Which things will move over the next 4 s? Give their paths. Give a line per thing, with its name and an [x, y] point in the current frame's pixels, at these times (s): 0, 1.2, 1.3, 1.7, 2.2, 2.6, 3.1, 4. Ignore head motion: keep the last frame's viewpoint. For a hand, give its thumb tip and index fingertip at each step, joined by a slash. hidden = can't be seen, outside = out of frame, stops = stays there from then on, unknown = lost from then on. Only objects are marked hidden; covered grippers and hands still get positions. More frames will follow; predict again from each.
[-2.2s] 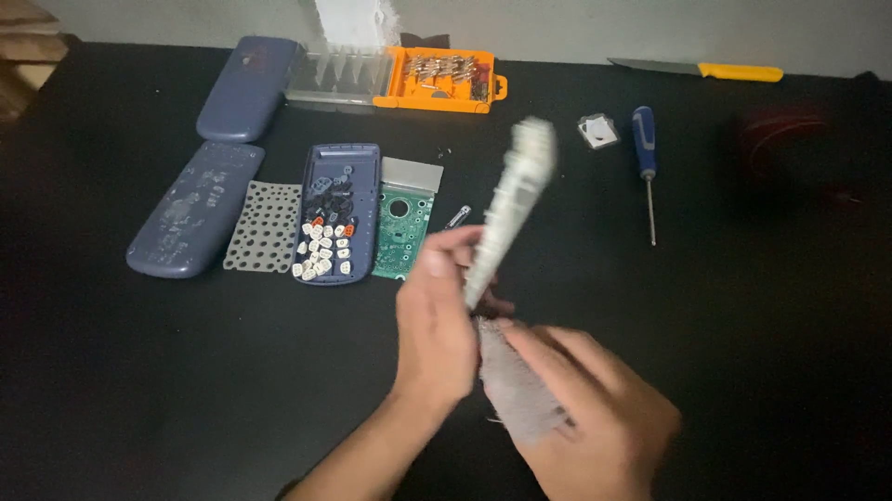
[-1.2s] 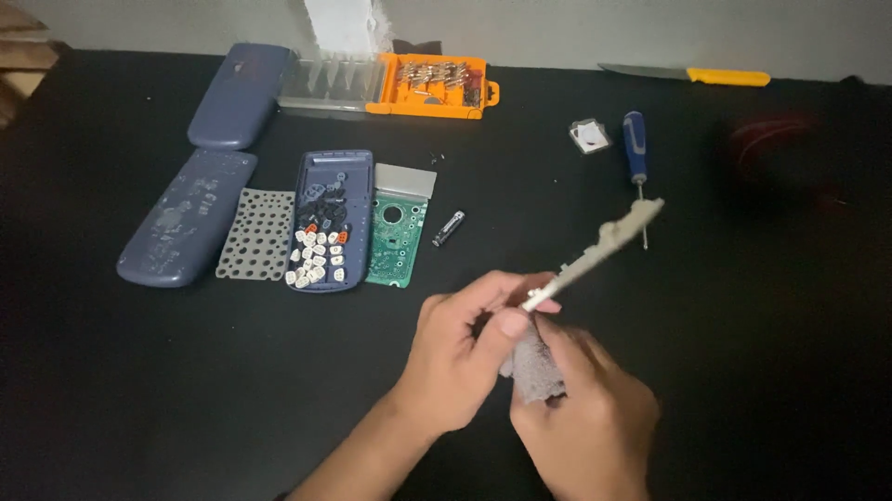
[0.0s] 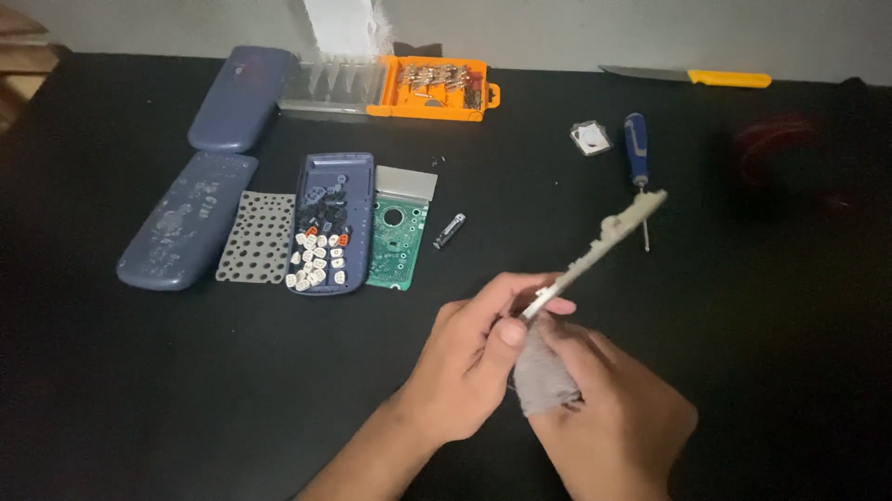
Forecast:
silver calculator faceplate: [592, 256] [591, 247] [586, 247] [569, 252] [523, 242] [533, 237] [610, 266] [618, 271]
gray cleaning cloth: [544, 373] [548, 355] [541, 361] [557, 341] [530, 347] [525, 357] [533, 385] [560, 351]
left hand: [514, 322]/[560, 287] [507, 300]/[564, 297] [509, 301]/[563, 295] [489, 292]/[552, 310] [464, 256]/[529, 277] [472, 256]/[524, 270] [532, 303]/[558, 283] [532, 314]/[558, 291]
right hand: [552, 370]/[545, 319] [530, 344]/[538, 326] [544, 358]/[540, 326] [524, 330]/[527, 345] [505, 339]/[510, 373] [498, 351]/[503, 331] [535, 358]/[529, 338] [526, 341]/[539, 385]

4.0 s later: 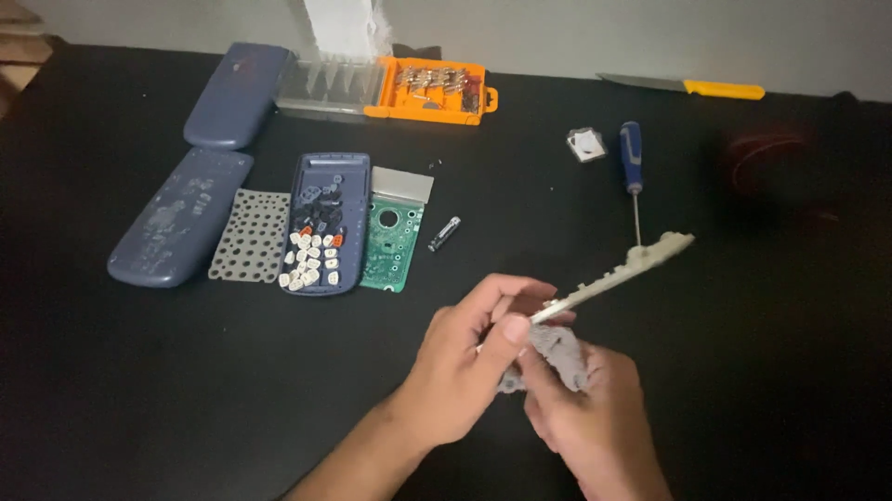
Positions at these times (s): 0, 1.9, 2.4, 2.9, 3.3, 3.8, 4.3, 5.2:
silver calculator faceplate: [610, 280] [568, 240] [578, 252] [573, 245] [548, 236] [508, 245] [510, 240] [473, 235]
gray cleaning cloth: [552, 356] hidden hidden hidden [619, 335] [564, 302] [553, 297] [554, 333]
left hand: [524, 321]/[552, 297] [518, 301]/[530, 273] [521, 307]/[535, 280] [517, 302]/[532, 277] [497, 285]/[522, 275] [464, 268]/[512, 274] [464, 267]/[512, 268] [417, 243]/[510, 257]

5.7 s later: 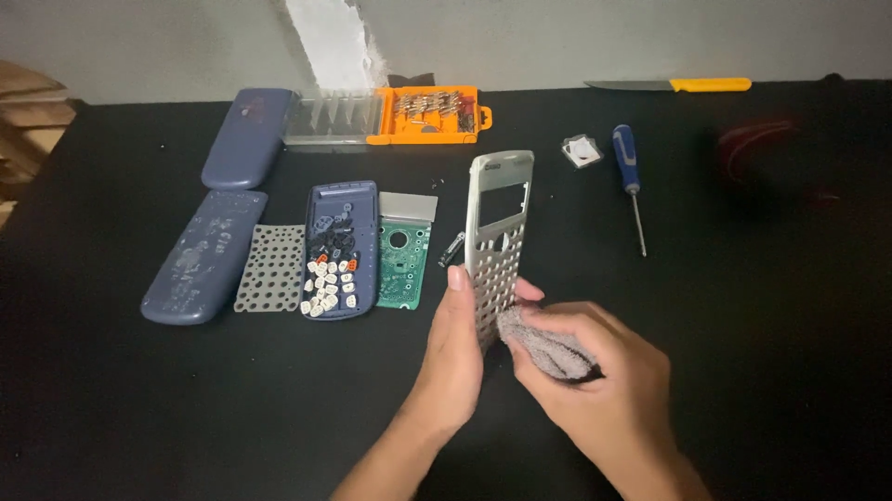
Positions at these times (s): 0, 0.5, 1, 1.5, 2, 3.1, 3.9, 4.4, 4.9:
silver calculator faceplate: [498, 246] [558, 257] [600, 304] [615, 327] [591, 291] [612, 313] [601, 294] [616, 305] [615, 308]
gray cleaning cloth: [546, 345] [549, 370] [557, 375] [564, 379] [570, 384] hidden hidden hidden hidden
left hand: [452, 272]/[535, 297] [516, 309]/[528, 277] [554, 347]/[553, 296] [584, 398]/[543, 275] [584, 348]/[492, 262] [600, 381]/[510, 274] [593, 380]/[511, 272] [605, 392]/[514, 270] [603, 394]/[518, 264]
right hand: [513, 352]/[519, 317] [520, 352]/[520, 336] [533, 348]/[549, 351] [556, 395]/[556, 357] [549, 371]/[555, 366] [548, 372]/[560, 392] unknown

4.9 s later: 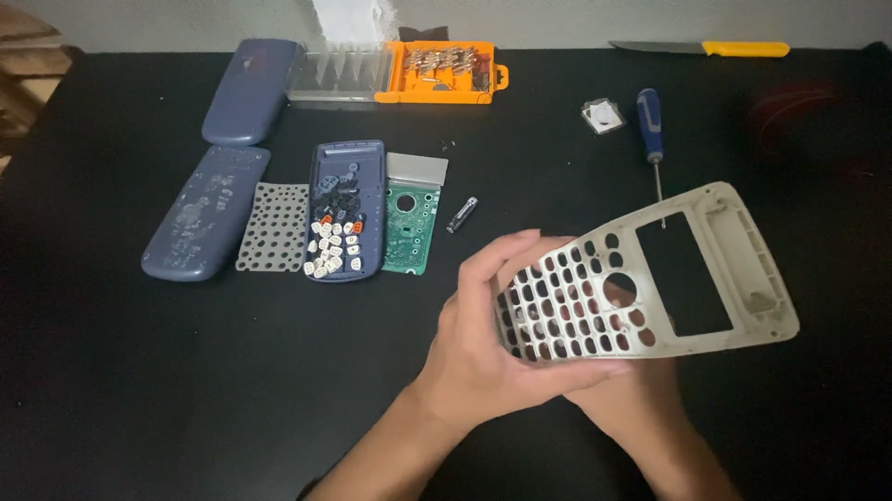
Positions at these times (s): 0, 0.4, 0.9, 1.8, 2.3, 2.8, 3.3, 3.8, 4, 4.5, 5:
silver calculator faceplate: [636, 285] [623, 272] [616, 271] [604, 262] [607, 268] [565, 235] [531, 210] [572, 246] [552, 234] [570, 250] [570, 251]
gray cleaning cloth: hidden hidden hidden hidden hidden [541, 351] [520, 349] [553, 343] [516, 366] [544, 343] [540, 355]
left hand: [616, 375]/[532, 234] [613, 364]/[550, 233] [611, 364]/[541, 235] [594, 353]/[539, 230] [593, 348]/[550, 244] [556, 297]/[535, 231] [509, 260]/[491, 196] [529, 313]/[540, 219] [524, 290]/[534, 224] [525, 305]/[550, 237] [529, 305]/[547, 234]

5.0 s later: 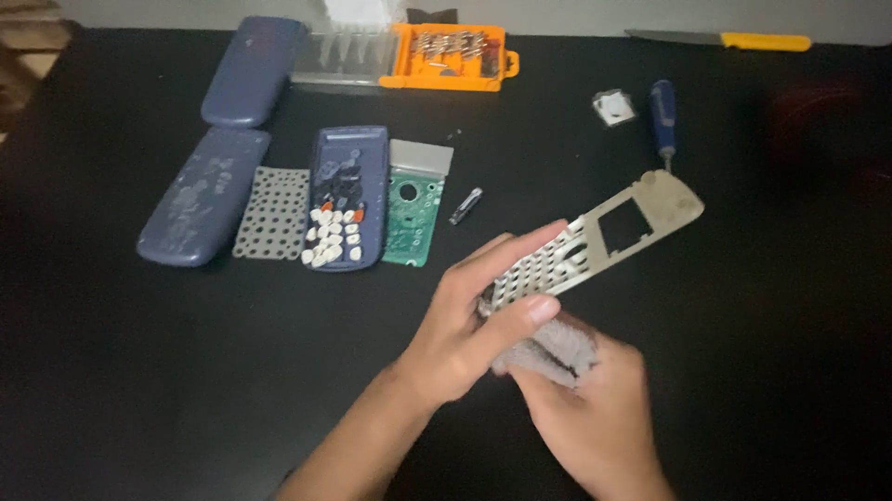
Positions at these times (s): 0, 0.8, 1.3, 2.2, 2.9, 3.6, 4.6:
silver calculator faceplate: [588, 246] [592, 250] [553, 196] [532, 210] [599, 249] [611, 256] [551, 214]
gray cleaning cloth: [549, 352] [549, 345] [529, 355] [533, 358] [553, 354] [560, 361] [538, 378]
left hand: [544, 302]/[564, 227] [548, 308]/[565, 227] [513, 259]/[539, 211] [464, 240]/[544, 248] [558, 291]/[571, 230] [565, 300]/[575, 233] [503, 251]/[548, 210]
right hand: [515, 350]/[502, 346] [517, 351]/[519, 370] [517, 354]/[523, 311] [501, 364]/[510, 329] [526, 363]/[529, 375] [550, 375]/[551, 361] [549, 364]/[527, 317]

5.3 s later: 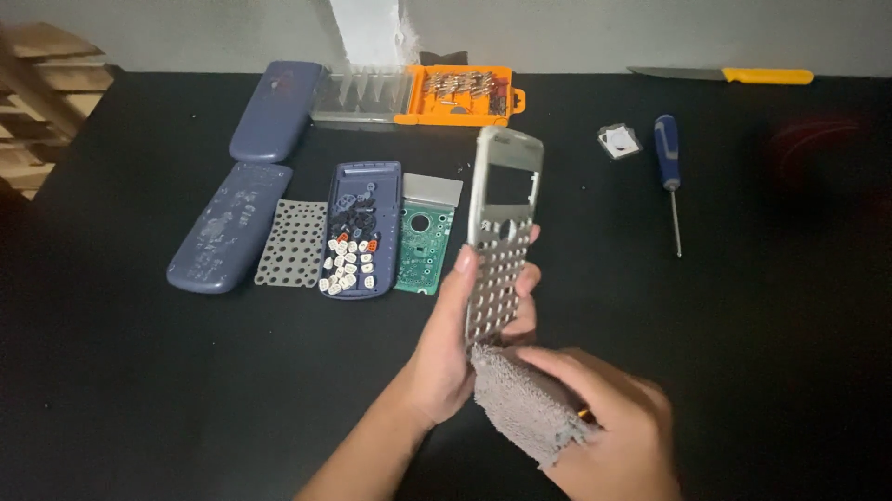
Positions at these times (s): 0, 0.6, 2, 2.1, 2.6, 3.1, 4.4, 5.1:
silver calculator faceplate: [502, 237] [565, 253] [484, 209] [461, 222] [516, 240] [587, 274] [570, 260] [523, 232]
gray cleaning cloth: [527, 404] [550, 398] [542, 399] [555, 393] [525, 403] [561, 401] [534, 393] [529, 369]
left hand: [469, 252]/[539, 233] [548, 317]/[555, 235] [476, 259]/[501, 221] [432, 245]/[503, 246] [469, 262]/[552, 293] [558, 339]/[564, 254] [525, 318]/[552, 249] [489, 284]/[544, 271]
right hand: [529, 405]/[517, 354] [543, 402]/[528, 380] [565, 435]/[546, 347] [572, 406]/[553, 339] [529, 412]/[516, 354] [543, 415]/[531, 372] [505, 406]/[514, 381] [530, 367]/[522, 349]

